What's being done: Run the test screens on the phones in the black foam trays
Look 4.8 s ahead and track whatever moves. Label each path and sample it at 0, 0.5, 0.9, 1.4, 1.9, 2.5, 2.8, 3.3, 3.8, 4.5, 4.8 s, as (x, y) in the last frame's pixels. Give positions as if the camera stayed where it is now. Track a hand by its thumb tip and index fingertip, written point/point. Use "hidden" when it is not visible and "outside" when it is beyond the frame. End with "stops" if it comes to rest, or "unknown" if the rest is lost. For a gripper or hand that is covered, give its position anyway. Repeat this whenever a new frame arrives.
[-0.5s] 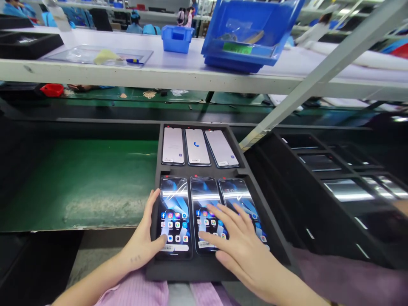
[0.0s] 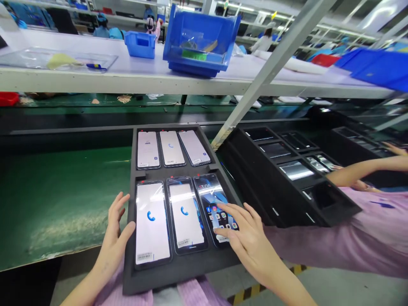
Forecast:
left hand: (131, 218)/(129, 198) (143, 164)/(151, 161) (155, 163)/(159, 161) (148, 163)/(155, 162) (156, 278)/(165, 244) (146, 250)/(162, 224) (141, 219)/(156, 207) (147, 234)/(160, 224) (152, 246)/(166, 222) (138, 166)/(144, 164) (137, 164)/(142, 157)
right hand: (232, 233)/(214, 231) (192, 151)/(183, 160) (189, 150)/(181, 159) (212, 149)/(203, 157) (219, 225)/(201, 226) (250, 225)/(231, 224) (249, 225)/(229, 223) (217, 232)/(197, 231) (216, 190)/(198, 193) (214, 150)/(205, 156) (200, 196)/(186, 199)

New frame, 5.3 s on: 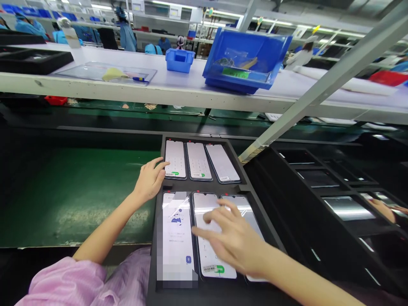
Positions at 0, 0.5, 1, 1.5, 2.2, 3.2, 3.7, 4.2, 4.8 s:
left hand: (164, 170)/(169, 165) (167, 171)/(170, 165) (167, 171)/(169, 168) (168, 169)/(169, 164) (167, 170)/(169, 170) (197, 175)/(194, 173) unknown
right hand: (209, 230)/(191, 228) (189, 162)/(179, 168) (188, 163)/(180, 170) (182, 166)/(175, 164) (187, 165)/(180, 170) (219, 162)/(206, 168) (209, 164)/(212, 168) (210, 165)/(211, 169) (215, 166)/(204, 171)

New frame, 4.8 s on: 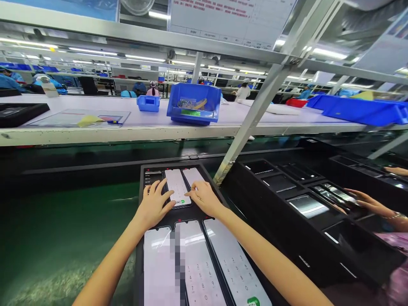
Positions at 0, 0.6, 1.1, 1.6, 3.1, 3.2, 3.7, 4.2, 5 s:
left hand: (173, 201)/(174, 194) (173, 200)/(173, 193) (174, 200)/(174, 193) (173, 200)/(174, 201) (200, 198)/(199, 199) (199, 198)/(200, 197) (198, 196)/(197, 193) (199, 196)/(200, 193) (192, 197)/(195, 195)
right hand: (191, 191)/(183, 197) (188, 191)/(180, 191) (191, 188)/(184, 193) (190, 190)/(184, 197) (217, 189)/(209, 193) (216, 190)/(208, 193) (213, 189)/(205, 190) (218, 190)/(209, 193) (236, 196)/(221, 198)

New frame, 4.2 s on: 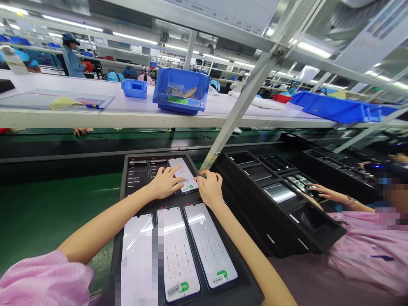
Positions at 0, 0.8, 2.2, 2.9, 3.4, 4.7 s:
left hand: (182, 184)/(185, 182) (175, 185)/(179, 183) outside/(127, 292) outside/(129, 300) outside/(126, 300) outside/(172, 281)
right hand: (201, 178)/(193, 182) (216, 184)/(203, 185) (155, 295)/(136, 288) (158, 294)/(144, 292) (165, 290)/(149, 289) (208, 283)/(191, 270)

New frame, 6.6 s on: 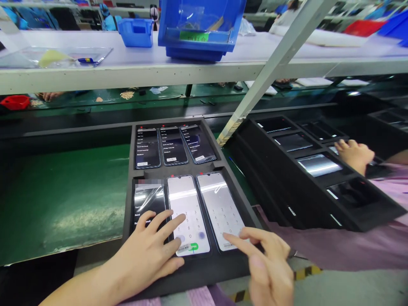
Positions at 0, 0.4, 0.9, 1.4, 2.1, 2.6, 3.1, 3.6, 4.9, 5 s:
left hand: (186, 256)/(178, 245) (213, 262)/(205, 237) (233, 258)/(221, 233) (229, 276)/(218, 232) (233, 260)/(216, 227) (227, 252)/(214, 226) (233, 274)/(221, 234) (231, 274)/(221, 236) (137, 144)/(129, 137) (138, 144)/(130, 137)
right hand: (251, 252)/(225, 235) (273, 244)/(245, 238) (267, 242)/(245, 232) (271, 244)/(246, 230) (257, 237)/(234, 224) (269, 243)/(243, 230) (271, 237)/(246, 230) (260, 237)/(242, 233) (185, 145)/(177, 148) (181, 145)/(174, 149)

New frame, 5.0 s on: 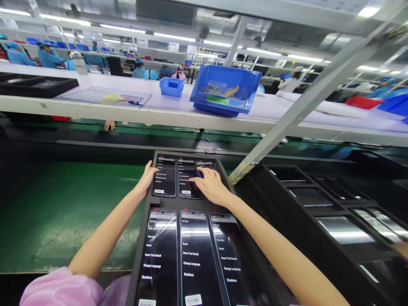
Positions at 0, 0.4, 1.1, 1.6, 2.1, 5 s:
left hand: (158, 170)/(151, 161) (161, 176)/(151, 160) (153, 263)/(144, 215) (151, 252)/(142, 215) (149, 251)/(142, 215) unknown
right hand: (198, 179)/(190, 181) (223, 189)/(207, 183) (216, 291)/(197, 278) (236, 285)/(216, 268) (240, 286)/(217, 271) unknown

